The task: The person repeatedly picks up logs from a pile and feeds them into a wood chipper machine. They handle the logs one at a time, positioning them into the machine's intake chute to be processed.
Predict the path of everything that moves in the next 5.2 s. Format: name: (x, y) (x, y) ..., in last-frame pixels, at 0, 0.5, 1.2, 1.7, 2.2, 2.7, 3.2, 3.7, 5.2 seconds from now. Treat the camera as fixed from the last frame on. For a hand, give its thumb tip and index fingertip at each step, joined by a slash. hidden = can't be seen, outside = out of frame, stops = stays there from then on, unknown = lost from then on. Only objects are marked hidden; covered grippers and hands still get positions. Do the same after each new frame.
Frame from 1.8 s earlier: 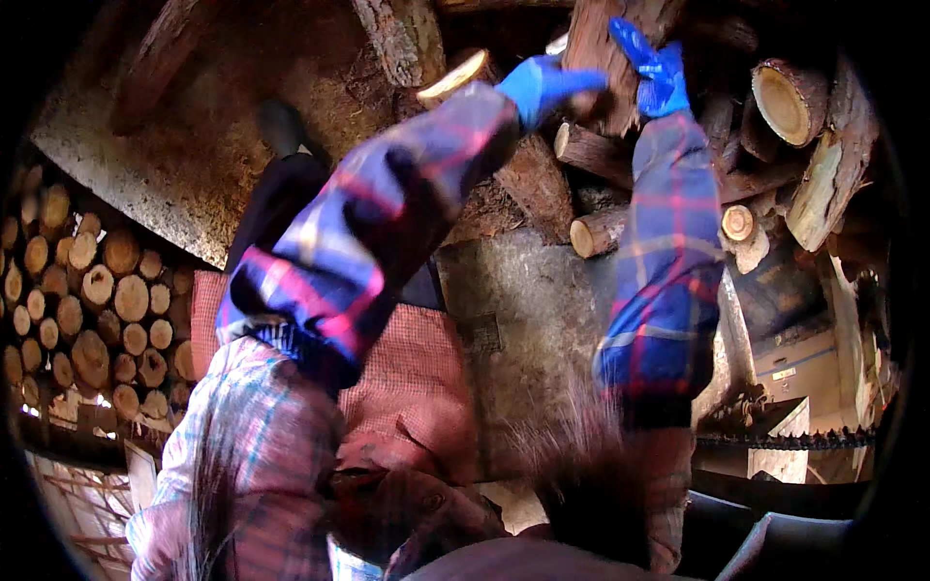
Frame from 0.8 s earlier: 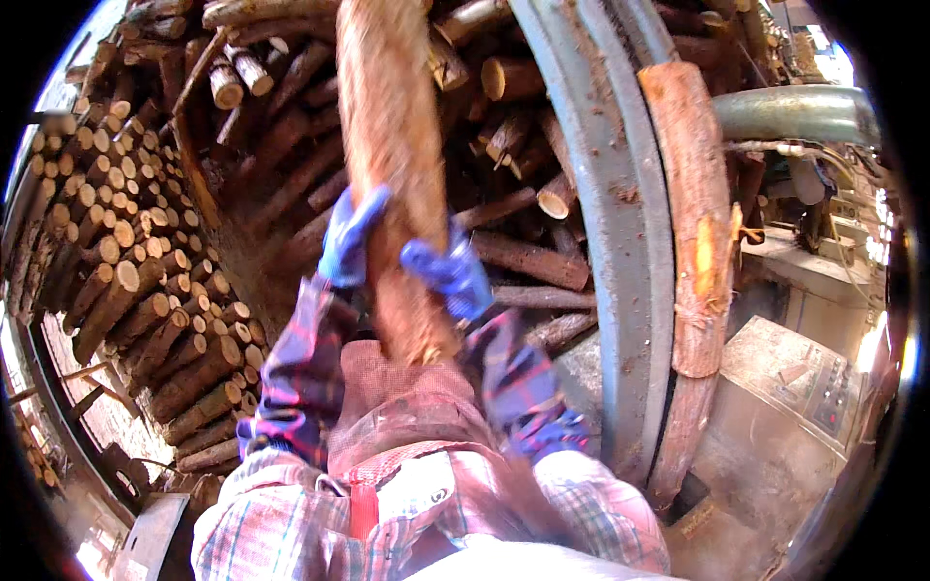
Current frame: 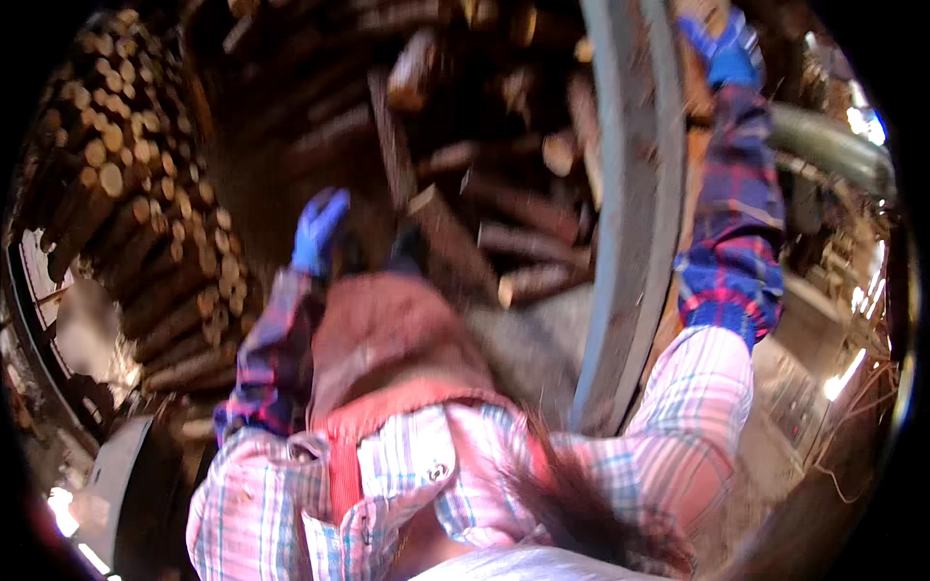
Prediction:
thick reddish log with rough bark: (700, 51) hidden hidden (711, 214) (711, 214) (711, 214) hidden hidden hidden
smooth reddish-brown log: (532, 244) (532, 244) (533, 262) (378, 272) (490, 43) outside (682, 236) stops
brown log with flaky bark: (542, 282) (542, 282) (542, 282) (542, 282) (542, 282) (542, 282) (542, 282) (542, 282) (347, 218)
left hand: (341, 199)/(342, 192) (308, 274)/(314, 276) (276, 306)/(272, 309) (342, 251)/(358, 254) (465, 32)/outside (394, 164)/(375, 147) (381, 198)/(372, 194) (310, 258)/(311, 259) (312, 187)/(340, 181)
right hand: (682, 25)/(724, 17) (473, 248)/(465, 253) (518, 245)/(512, 241) (404, 301)/(395, 281) (463, 194)/(528, 120) (685, 21)/(720, 9) (410, 227)/(446, 179) (528, 289)/(518, 291) (377, 298)/(369, 256)

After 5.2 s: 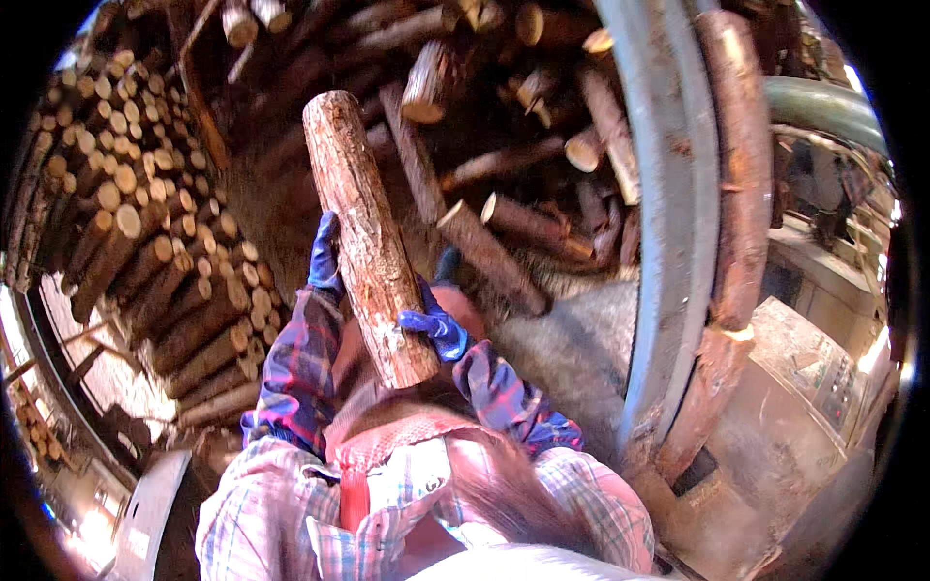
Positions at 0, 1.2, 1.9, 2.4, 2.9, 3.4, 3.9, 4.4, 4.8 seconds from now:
brown log with flaky bark: (368, 240) (741, 145) (741, 145) (741, 145) (741, 145) (741, 145) hidden hidden hidden
log with stringy pale bark: (413, 153) (413, 153) (424, 160) (392, 184) (394, 129) outside (737, 151) stops
thick brown log: (339, 172) (339, 172) (339, 172) (339, 172) (339, 172) (339, 172) (339, 172) (339, 172) (331, 191)
left hand: (328, 212)/(357, 203) (360, 213)/(358, 214) (371, 257)/(375, 257) (392, 208)/(379, 200) (429, 200)/(386, 170) (438, 202)/(408, 189) (389, 221)/(378, 218) (329, 272)/(336, 274) (286, 238)/(282, 242)
right hand: (404, 321)/(394, 277) (639, 35)/outside (419, 167)/(429, 156) (408, 180)/(399, 183) (422, 149)/(400, 157) unknown

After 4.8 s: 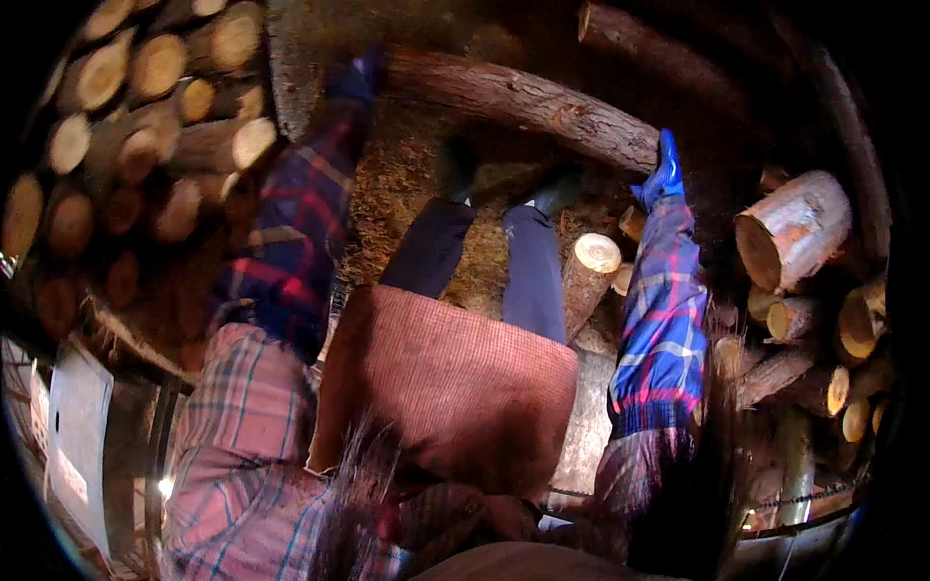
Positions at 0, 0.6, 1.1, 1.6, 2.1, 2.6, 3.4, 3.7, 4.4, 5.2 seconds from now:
thick brown log: (520, 102) (621, 509) outside hidden hidden hidden hidden hidden hidden hidden
wide reddish-brown log: outside outside outside outside outside outside outside outside (683, 8) hidden
left hand: (370, 64)/(359, 59) (411, 222)/(411, 224) unknown
right hand: (662, 130)/(643, 139) (677, 518)/(713, 482) outside unknown

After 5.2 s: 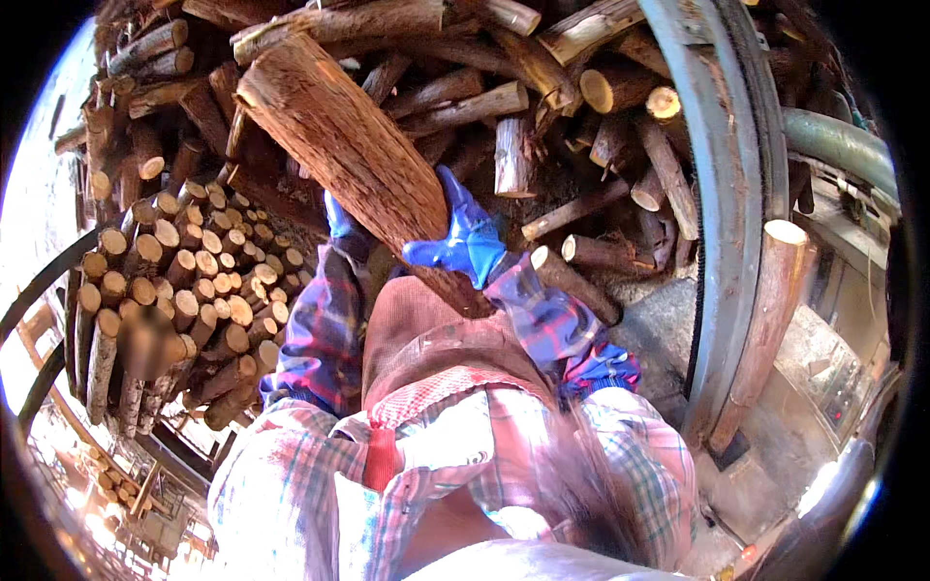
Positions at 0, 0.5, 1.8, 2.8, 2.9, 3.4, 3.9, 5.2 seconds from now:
wide reddish-brown log: (363, 167) (787, 218) (791, 216) (791, 216) (791, 216) (791, 216) hidden hidden
orange-brown log with rough bark: (341, 25) (341, 25) (341, 25) (291, 83) (295, 116) (518, 119) (767, 116) (775, 289)
slender brown log: (238, 114) (238, 114) (238, 114) (238, 114) (238, 114) (238, 114) (238, 114) (351, 61)
left hand: (329, 164)/(359, 149) (760, 93)/(752, 88) (339, 292)/(355, 289) (309, 192)/(325, 182) (291, 145)/(320, 137) (448, 55)/(516, 39) (424, 223)/(426, 220) (297, 88)/(300, 85)
right hand: (408, 249)/(445, 166) (796, 209)/(811, 154) (482, 211)/(479, 145) (306, 84)/(326, 82) (310, 117)/(329, 127) (559, 222)/(553, 158) (760, 190)/(797, 149) (418, 148)/(425, 135)

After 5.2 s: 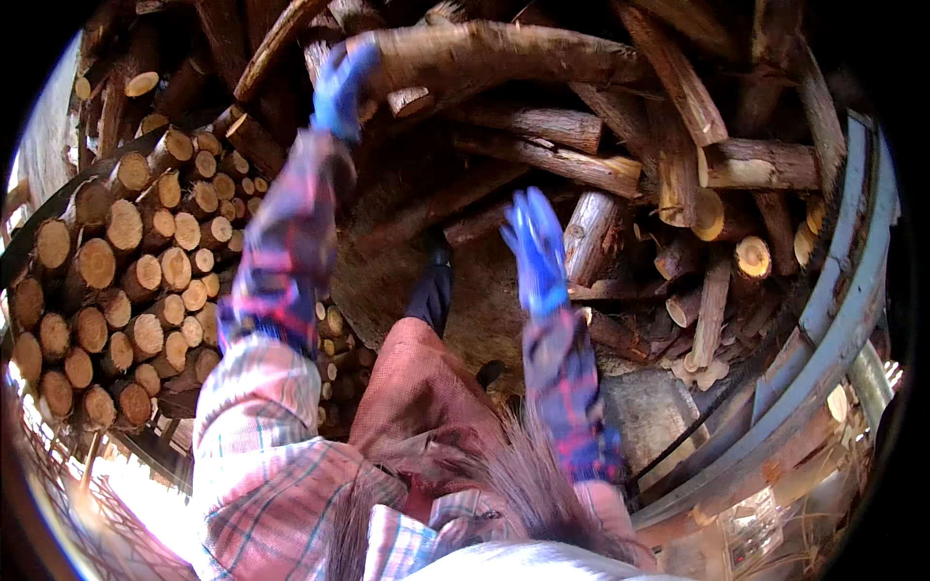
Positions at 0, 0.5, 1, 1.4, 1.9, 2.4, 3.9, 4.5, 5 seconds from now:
slender brown log: (494, 55) (582, 356) (788, 530) (848, 357) (803, 433) (803, 433) (803, 433) (803, 433) hidden
slender log with peeling bark: (436, 206) (436, 206) (436, 206) (436, 206) (436, 206) (436, 206) (558, 425) (850, 394) (799, 495)
left hand: (377, 51)/(379, 42) (557, 301)/(567, 283) (812, 501)/(843, 436) (517, 379)/(511, 358) (427, 357)/(429, 355) (456, 223)/(433, 207) (539, 363)/(558, 343) (705, 434)/(708, 390) (473, 371)/(444, 349)
right hand: (526, 225)/(533, 201) (573, 349)/(579, 320) (802, 465)/(828, 423) (825, 367)/(848, 351) (657, 388)/(698, 366) (541, 338)/(553, 320) (563, 479)/(570, 416) (800, 411)/(842, 397) (719, 470)/(755, 456)

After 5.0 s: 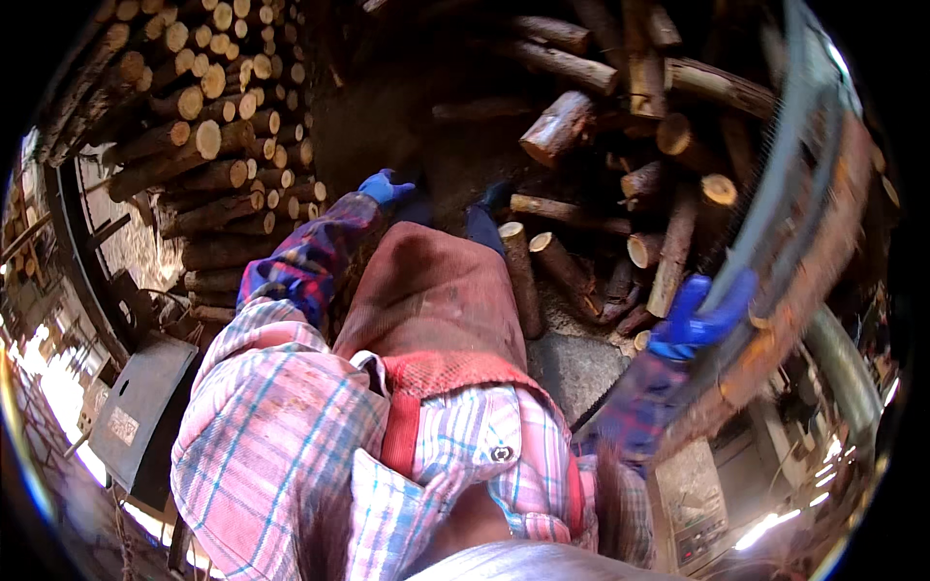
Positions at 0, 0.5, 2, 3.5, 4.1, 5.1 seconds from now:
thin dark reddish log: (487, 110) (504, 127) (838, 138) hidden hidden hidden
thin yellowish log: (330, 22) (330, 22) (330, 22) outside (305, 2) (864, 171)
left hand: (413, 187)/(393, 171) (447, 143)/(447, 113) (506, 147)/(491, 125) (329, 2)/outside (335, 95)/(356, 57) (638, 58)/(613, 7)
right hand: (684, 264)/(726, 260) (484, 253)/(498, 243) (839, 165)/(861, 172) (382, 30)/(385, 41) (373, 76)/(369, 86) (832, 169)/(859, 180)

